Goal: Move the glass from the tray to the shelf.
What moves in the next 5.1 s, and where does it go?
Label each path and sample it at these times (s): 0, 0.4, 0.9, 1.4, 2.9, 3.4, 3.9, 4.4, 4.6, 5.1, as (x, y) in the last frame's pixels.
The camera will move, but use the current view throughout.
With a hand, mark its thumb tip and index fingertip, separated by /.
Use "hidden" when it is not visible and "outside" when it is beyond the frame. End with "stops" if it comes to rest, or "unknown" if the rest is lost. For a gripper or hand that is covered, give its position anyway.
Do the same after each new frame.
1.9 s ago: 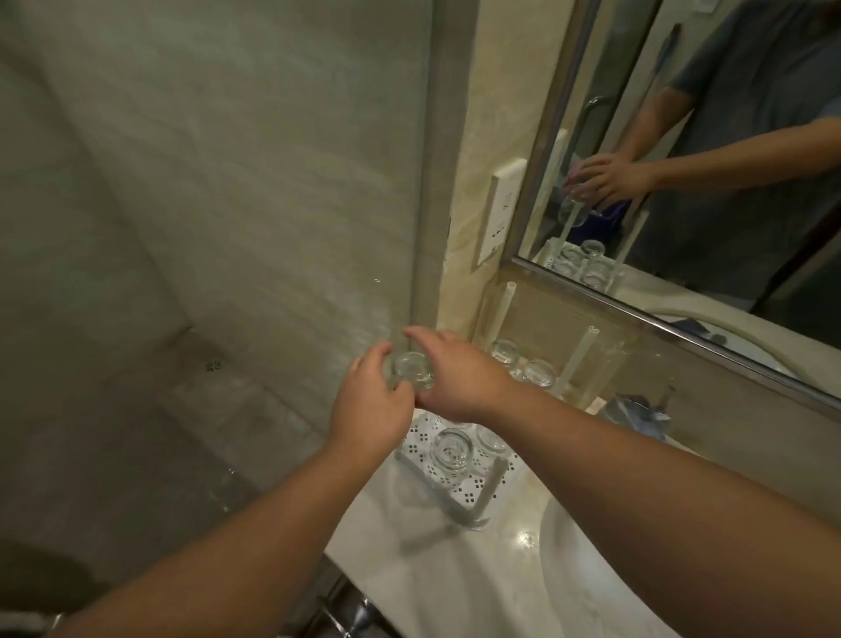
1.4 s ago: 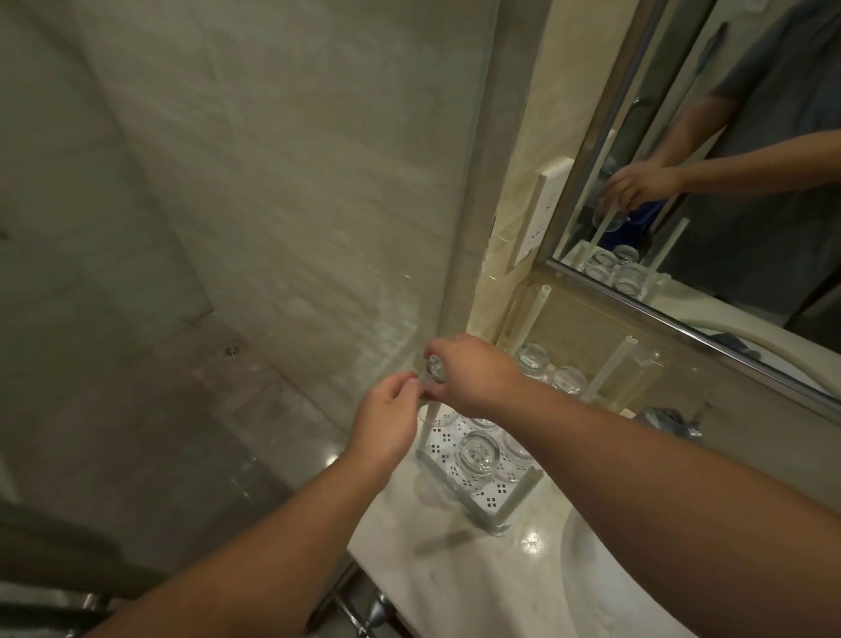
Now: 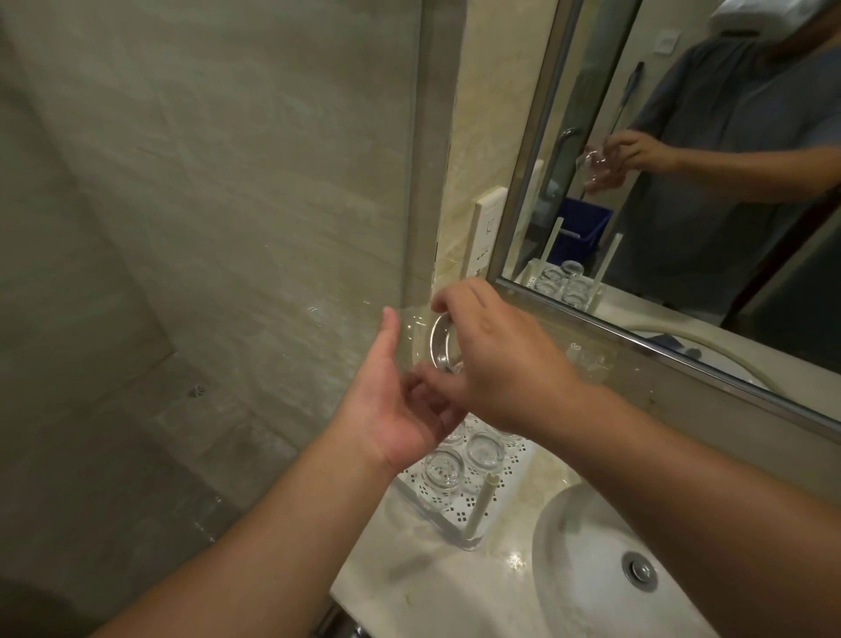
clear drinking glass: (428, 341) (453, 326) (520, 347) (803, 432) outside outside outside outside stops
left hand: (401, 302)/(465, 353) (490, 320)/(442, 299) (568, 380)/(513, 304) outside/(807, 380) outside outside outside outside outside (754, 409)/(739, 375)
right hand: (418, 369)/(433, 312) (439, 376)/(479, 312) (499, 398)/(537, 331) (755, 481)/(817, 409) outside outside outside outside outside (761, 477)/(837, 400)

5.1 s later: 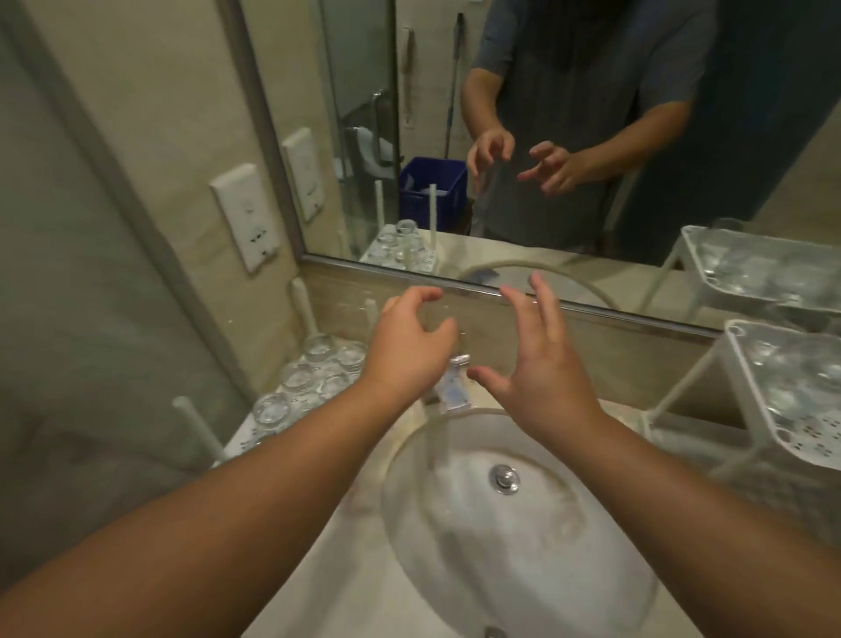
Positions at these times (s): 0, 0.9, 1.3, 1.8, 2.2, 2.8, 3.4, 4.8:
clear drinking glass: (268, 454) (268, 454) (265, 453) (263, 454) (248, 405) (235, 341) (237, 351) (412, 346)
left hand: (449, 316)/(441, 290) (257, 440)/(253, 407) (279, 463)/(256, 421) (278, 461)/(257, 425) (262, 413)/(241, 374) (254, 353)/(230, 293) (241, 388)/(202, 303) (426, 401)/(402, 305)
right hand: (468, 372)/(500, 291) (268, 409)/(266, 406) (278, 406)/(277, 411) (284, 412)/(276, 415) (291, 408)/(284, 411) (270, 336)/(226, 358) (203, 334)/(259, 308) (365, 365)/(436, 295)

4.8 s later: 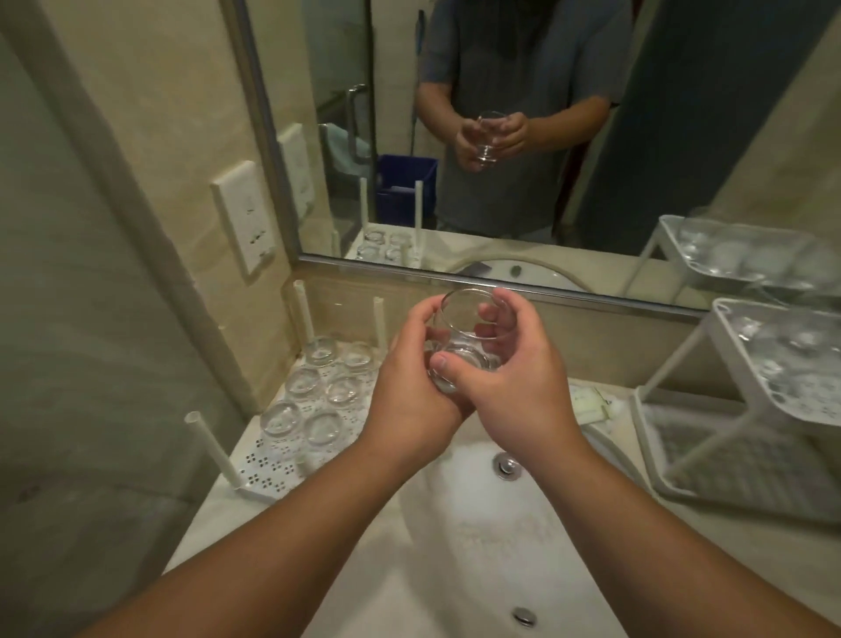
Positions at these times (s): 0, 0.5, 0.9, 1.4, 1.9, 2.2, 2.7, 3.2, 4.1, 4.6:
clear drinking glass: (469, 338) (759, 352) outside outside outside outside outside outside hidden hidden
left hand: (492, 391)/(461, 298) (765, 410)/(723, 306) outside outside (801, 393)/(832, 351) (798, 392)/(829, 350) (801, 392)/(829, 351) (799, 390)/(831, 350) (769, 336)/(757, 321) (483, 363)/(466, 328)
right hand: (428, 360)/(487, 287) (704, 361)/(772, 300) outside outside outside (834, 375)/outside (828, 367)/outside (826, 367)/outside outside (531, 341)/(519, 320)

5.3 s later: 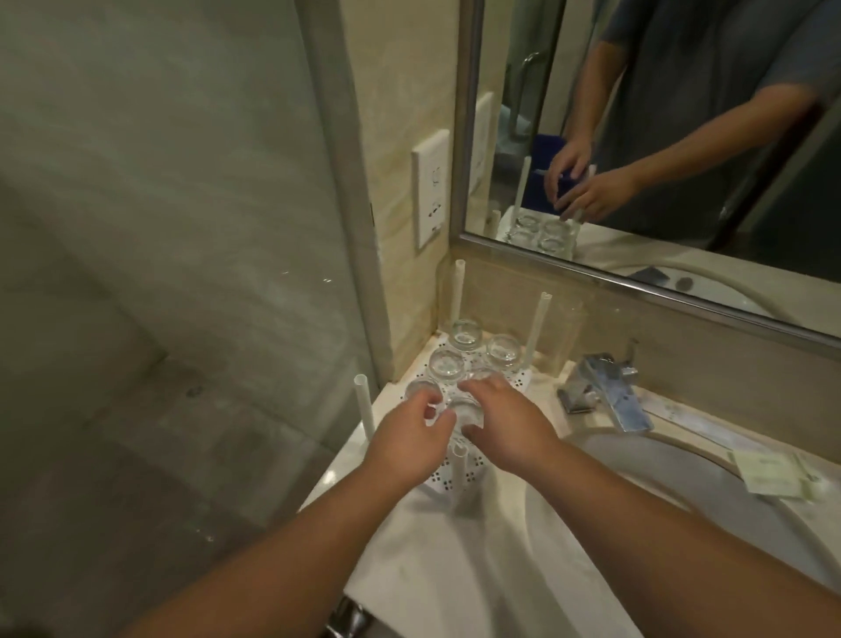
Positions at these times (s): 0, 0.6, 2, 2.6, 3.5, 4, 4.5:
clear drinking glass: (463, 420) (458, 430) (473, 335) (467, 328) (568, 330) (840, 396) outside
left hand: (450, 408)/(443, 395) (437, 415)/(443, 428) (443, 360)/(457, 378) (439, 270)/(501, 339) (611, 368)/(560, 287) outside outside
right hand: (460, 424)/(457, 378) (461, 442)/(453, 403) (462, 349)/(468, 290) (464, 367)/(471, 307) (541, 379)/(604, 298) (787, 437)/outside outside

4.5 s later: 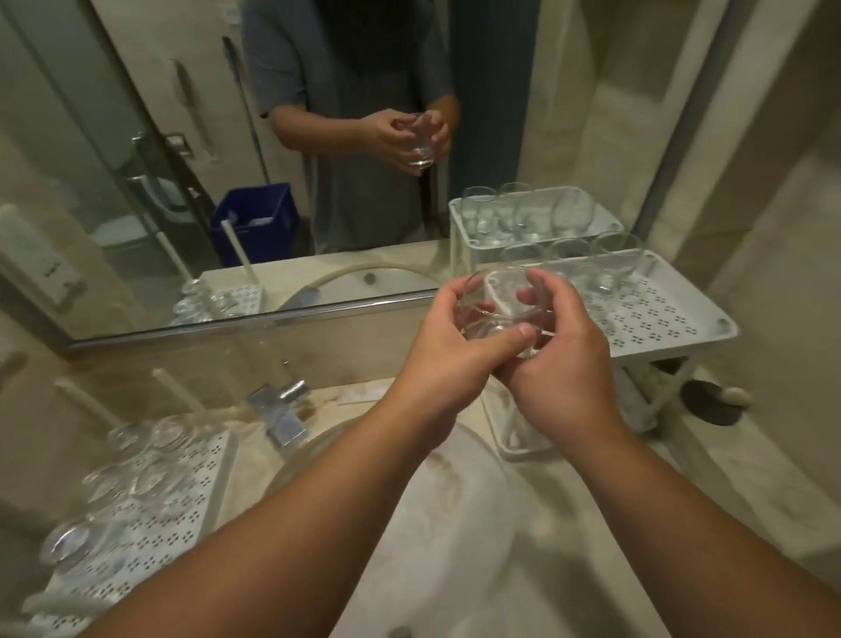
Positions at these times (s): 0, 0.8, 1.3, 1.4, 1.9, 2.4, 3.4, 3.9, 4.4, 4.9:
clear drinking glass: (501, 310) (688, 290) (653, 294) (651, 293) (641, 288) (642, 288) hidden hidden hidden hidden
left hand: (528, 334)/(489, 278) (672, 304)/(655, 289) (657, 311)/(642, 300) (658, 309)/(638, 296) (665, 323)/(628, 290) (662, 328)/(627, 289) (415, 339)/(397, 291) (128, 424)/(113, 390) outside outside
right hand: (481, 351)/(523, 270) (653, 304)/(708, 265) (629, 311)/(676, 268) (627, 311)/(671, 267) (621, 306)/(660, 266) (618, 303)/(667, 260) (403, 319)/(403, 250) (156, 427)/(128, 375) (40, 547)/(5, 506) (57, 573)/(15, 537)

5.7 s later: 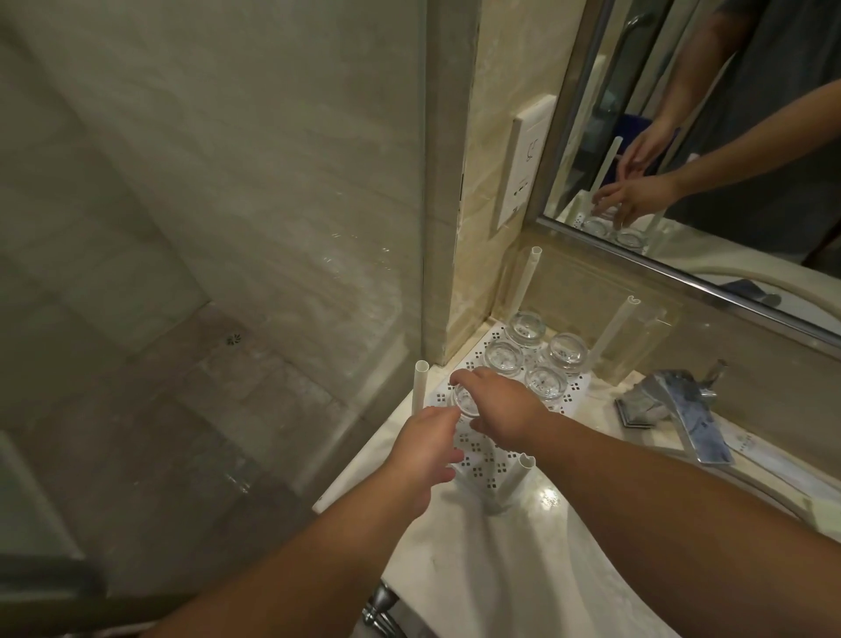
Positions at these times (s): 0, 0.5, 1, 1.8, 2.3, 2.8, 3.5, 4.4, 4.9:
clear drinking glass: (468, 400) (474, 388) (479, 344) (533, 318) (556, 298) (585, 308) outside hidden hidden
left hand: (456, 410)/(461, 414) (465, 419)/(470, 421) (469, 336)/(507, 393) (534, 265)/(573, 333) (591, 314)/(549, 257) (616, 369)/(587, 259) outside unknown
right hand: (474, 418)/(453, 379) (478, 409)/(463, 364) (488, 368)/(465, 314) (526, 370)/(531, 290) (532, 346)/(604, 250) (545, 365)/(640, 250) (832, 433)/outside unknown

